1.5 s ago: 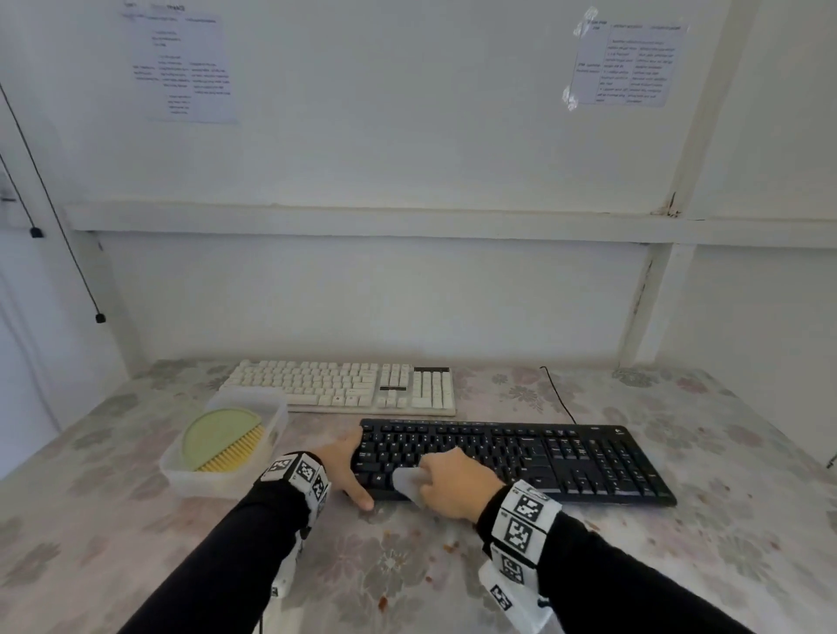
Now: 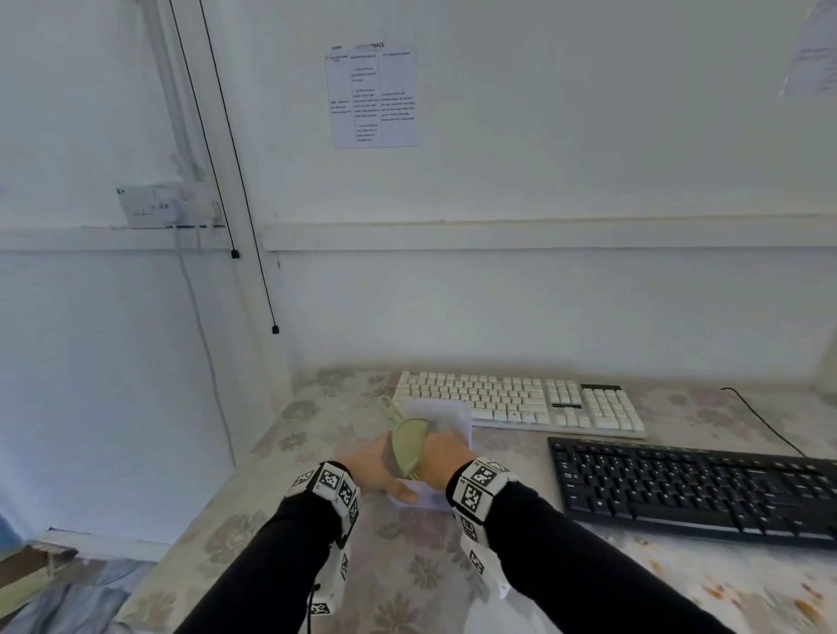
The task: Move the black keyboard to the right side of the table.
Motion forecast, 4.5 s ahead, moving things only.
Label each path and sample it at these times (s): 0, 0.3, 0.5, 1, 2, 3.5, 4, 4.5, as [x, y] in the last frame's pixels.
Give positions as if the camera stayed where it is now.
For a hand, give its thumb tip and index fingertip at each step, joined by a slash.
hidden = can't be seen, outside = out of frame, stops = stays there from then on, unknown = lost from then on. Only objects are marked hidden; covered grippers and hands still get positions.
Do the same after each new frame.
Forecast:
black keyboard: [713, 489] [713, 489] [713, 489] [692, 490] [684, 490] [734, 440] [725, 441] [722, 438]
left hand: [433, 500]/[406, 434] [430, 507]/[402, 443] [426, 484]/[369, 419] [594, 479]/[534, 425] [634, 542]/[556, 446] [708, 440]/[648, 387] [710, 448]/[649, 392] [704, 438]/[657, 397]
right hand: [428, 459]/[434, 458] [435, 451]/[435, 461] [504, 434]/[496, 436] [834, 483]/outside outside unknown

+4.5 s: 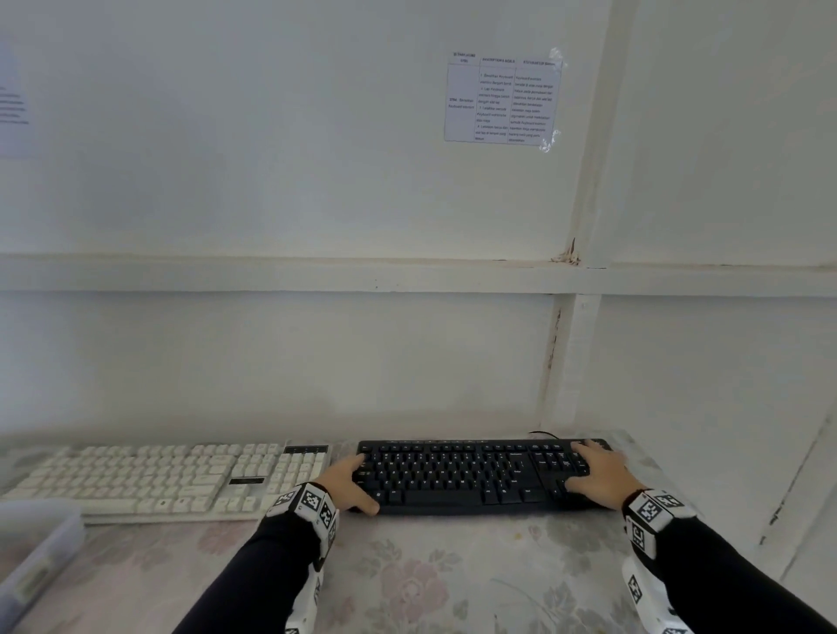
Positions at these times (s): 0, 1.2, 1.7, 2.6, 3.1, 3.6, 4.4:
black keyboard: [481, 476] [515, 450] stops
clear plastic container: [31, 556] [31, 556] [55, 563] [17, 553] [7, 495] [52, 479] [55, 473]
left hand: [374, 510]/[358, 457] [52, 629]/[75, 595] outside outside outside outside outside
right hand: [554, 482]/[573, 442] [132, 587]/[170, 543] outside outside outside outside outside

